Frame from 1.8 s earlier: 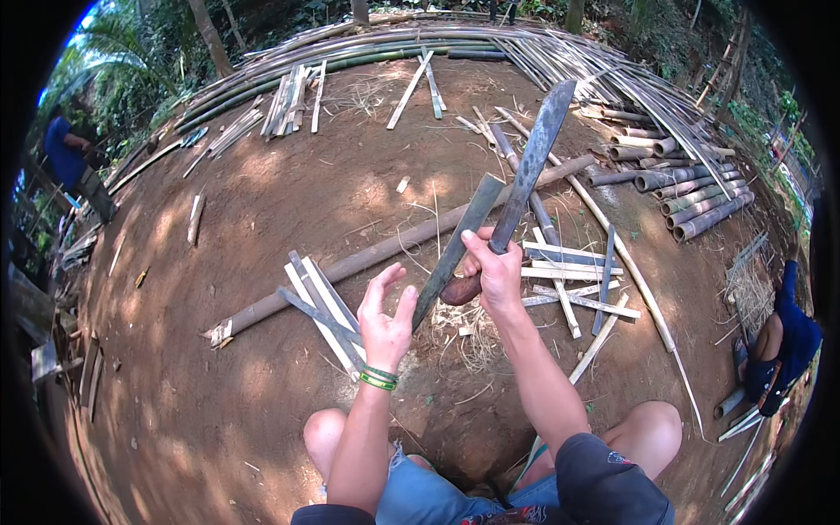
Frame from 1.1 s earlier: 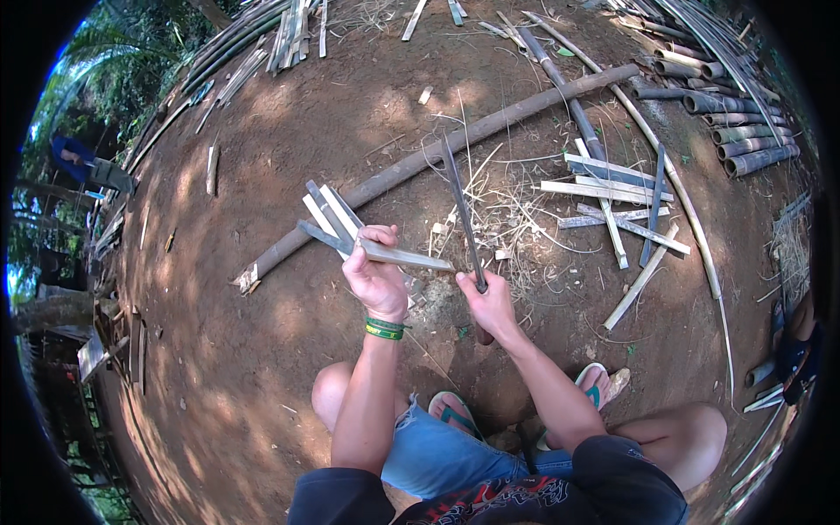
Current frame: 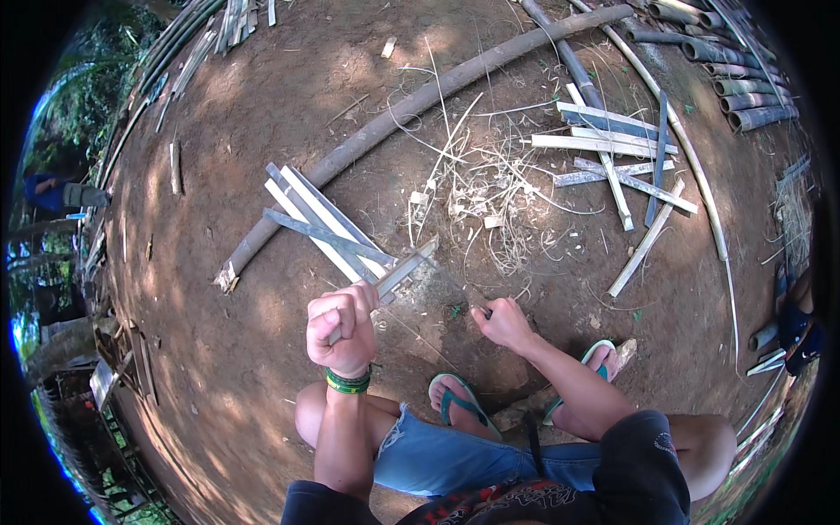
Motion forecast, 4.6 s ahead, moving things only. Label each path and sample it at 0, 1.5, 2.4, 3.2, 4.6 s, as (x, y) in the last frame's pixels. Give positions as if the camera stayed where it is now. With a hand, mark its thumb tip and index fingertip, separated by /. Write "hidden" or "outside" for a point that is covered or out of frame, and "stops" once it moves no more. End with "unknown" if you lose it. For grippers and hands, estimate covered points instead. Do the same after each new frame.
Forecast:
machete with curved wooden handle: (454, 282) (521, 196) (584, 244) (584, 244) (512, 234)
short bamboo slat with green skin: (394, 280) (310, 245) (342, 205) stops
short bamboo slat with dark skin: (604, 156) (604, 156) (598, 158) (458, 268) (503, 217)
left hand: (327, 317)/(346, 337) (314, 205)/(282, 206) (487, 267)/(454, 247) (373, 208)/(424, 193) (414, 236)/(442, 260)
right hand: (475, 312)/(485, 317) (574, 244)/(564, 216) (612, 223)/(622, 216) (531, 349)/(528, 334) (539, 279)/(541, 297)

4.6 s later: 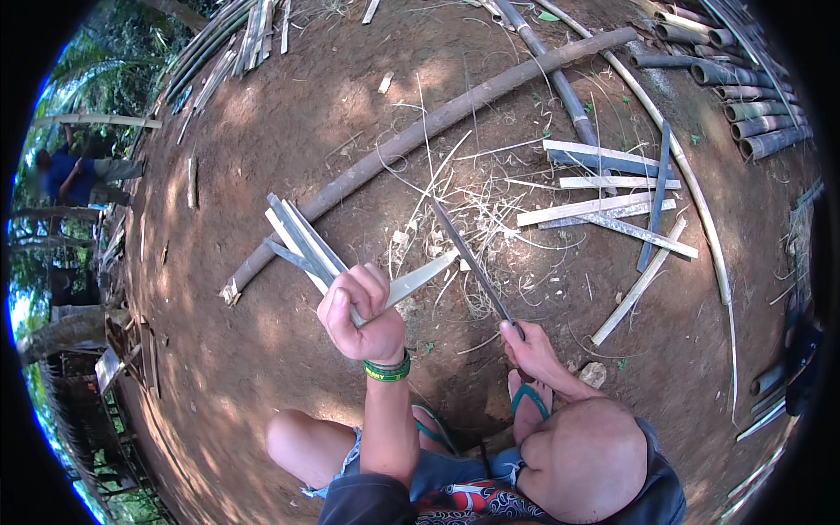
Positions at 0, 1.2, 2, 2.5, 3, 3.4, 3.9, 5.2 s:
machete with curved wooden handle: (482, 278) (504, 309) (504, 306) (511, 258) (547, 239) (561, 191) (540, 244) (502, 203)
short bamboo slat with dark skin: (408, 283) (395, 285) (402, 297) (414, 250) (423, 227) (418, 230) (426, 229) (398, 246)
left hand: (332, 295)/(364, 314) (325, 306)/(360, 316) (324, 306)/(358, 314) (285, 273)/(348, 290) (342, 229)/(380, 243) (342, 238)/(381, 249) (345, 234)/(384, 245) (321, 259)/(358, 269)
right hand: (503, 326)/(506, 343) (511, 332)/(520, 348) (509, 332)/(519, 355) (533, 298)/(534, 319) (532, 299)/(533, 304) (544, 284)/(536, 311) (539, 288)/(532, 305) (529, 275)/(525, 309)

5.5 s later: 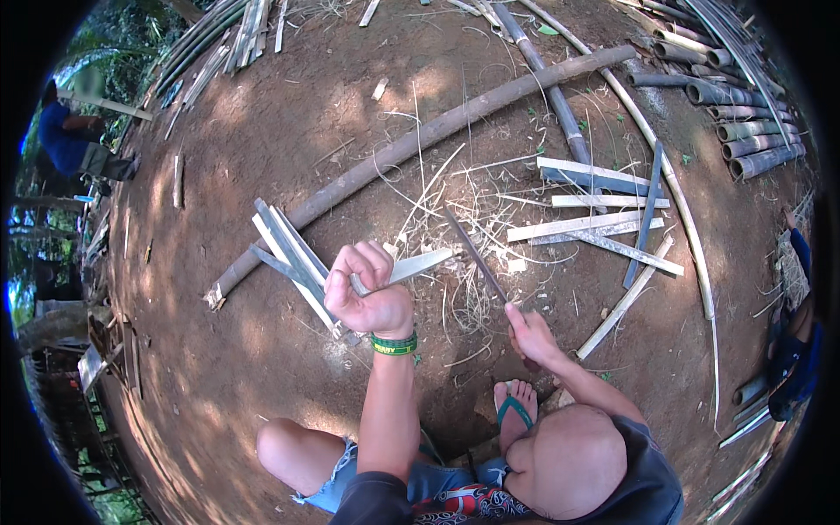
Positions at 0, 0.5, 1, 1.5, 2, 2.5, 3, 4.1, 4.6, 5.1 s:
machete with curved wooden handle: (487, 277) (494, 227) (491, 283) (491, 285) (485, 299) (495, 274) (468, 279) (456, 240) (466, 268) (511, 263)
short bamboo slat with dark skin: (407, 268) (404, 266) (421, 261) (415, 265) (397, 274) (390, 293) (412, 324) (410, 272) (421, 262) (446, 273)
left hand: (329, 276)/(365, 286) (335, 265)/(369, 276) (341, 262)/(375, 274) (339, 264)/(371, 276) (318, 278)/(352, 289) (309, 338)/(328, 325) (364, 383)/(357, 357) (395, 275)/(393, 277) (415, 257)/(411, 261) (429, 271)/(424, 273)
right hand: (510, 305)/(515, 340) (513, 302)/(515, 330) (512, 312)/(514, 341) (507, 306)/(511, 341) (502, 312)/(506, 342) (513, 307)/(513, 338) (488, 322)/(497, 344) (483, 296)/(488, 320) (489, 297)/(493, 332) (527, 323)/(527, 348)

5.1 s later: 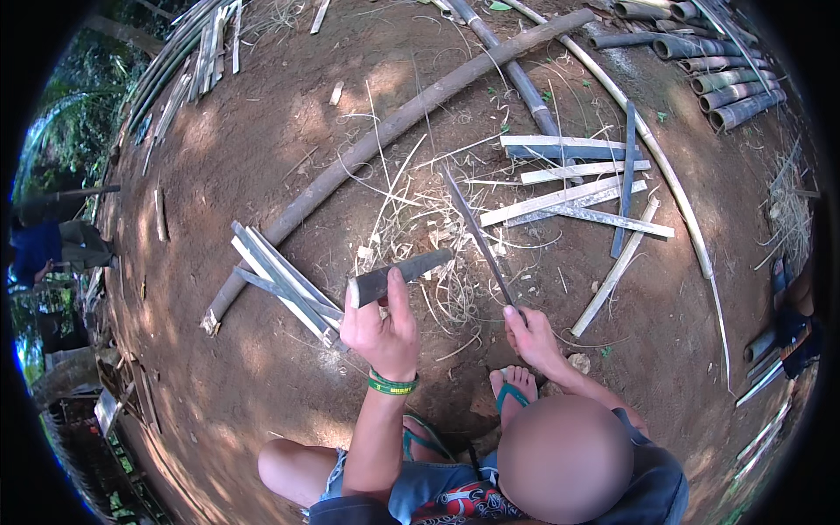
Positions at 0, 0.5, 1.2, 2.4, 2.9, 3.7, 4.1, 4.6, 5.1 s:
machete with curved wooden handle: (483, 249) (494, 292) (481, 268) (488, 278) (479, 227) (487, 258) (491, 285) (461, 246) (441, 233)
short bamboo slat with dark skin: (402, 273) (397, 259) (424, 244) (405, 251) (403, 252) (406, 258) (412, 254) (389, 340) (417, 332)
left hand: (383, 274)/(379, 276) (370, 255)/(363, 256) (407, 241)/(399, 247) (393, 246)/(387, 256) (400, 243)/(394, 258) (395, 255)/(388, 270) (393, 251)/(386, 263) (357, 386)/(350, 399) (415, 436)/(405, 414)
right hand: (507, 309)/(512, 334) (512, 340)/(522, 353) (496, 308)/(504, 326) (503, 294)/(507, 330) (506, 289)/(510, 325) (504, 290)/(505, 328) (504, 297)/(507, 330) (457, 296)/(451, 308) (420, 297)/(420, 287)

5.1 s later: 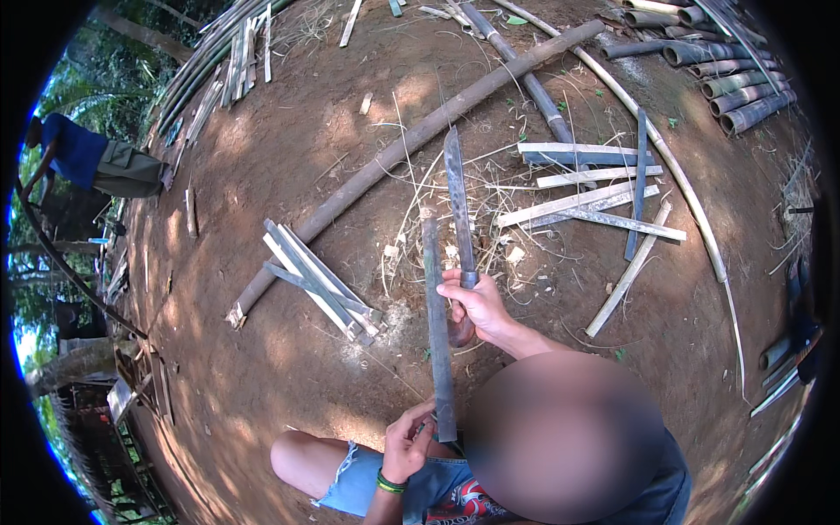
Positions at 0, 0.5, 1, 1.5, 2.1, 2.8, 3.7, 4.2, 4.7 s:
machete with curved wooden handle: (462, 230) (436, 224) (449, 191) (409, 316) (412, 327) (354, 379) (357, 378) (358, 365) (361, 363)
short bamboo slat with dark skin: (437, 322) (411, 280) (398, 282) (417, 288) (416, 355) (411, 331) (411, 331) (400, 332) (399, 332)
left hand: (429, 422)/(421, 401) (433, 360)/(420, 347) (416, 338)/(429, 347) (431, 327)/(449, 333) (412, 357)/(425, 366) (396, 326)/(410, 335) (399, 328)/(409, 331) (330, 378)/(354, 385) (306, 358)/(251, 277)
right hand: (441, 288)/(442, 280) (419, 296)/(424, 285) (452, 275)/(463, 278) (471, 330)/(490, 326) (466, 354)/(485, 350) (466, 388)/(477, 368) (462, 383)/(487, 362) (459, 378)/(492, 361) (456, 374)/(492, 363)

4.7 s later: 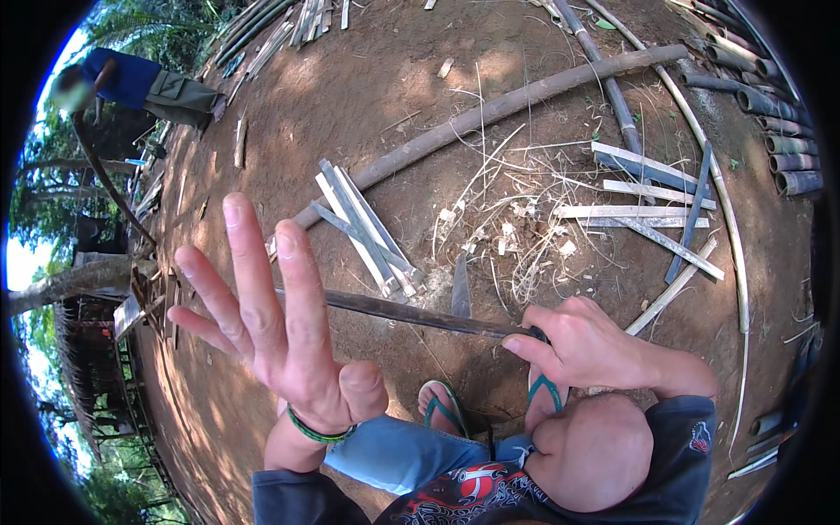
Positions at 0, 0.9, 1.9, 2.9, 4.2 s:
machete with curved wooden handle: (413, 316) (454, 275) (499, 281) (382, 336) (401, 337)
short bamboo slat with dark skin: (461, 291) (453, 294) (435, 301) (443, 294) (456, 298)
left hand: (385, 292)/(336, 194) (439, 343)/(434, 331) (409, 345)/(399, 337) (438, 337)/(417, 324) (362, 431)/(296, 394)
right hand: (511, 345)/(542, 343) (504, 292)/(530, 307) (521, 302)/(545, 323) (491, 362)/(507, 352) (505, 361)/(536, 355)

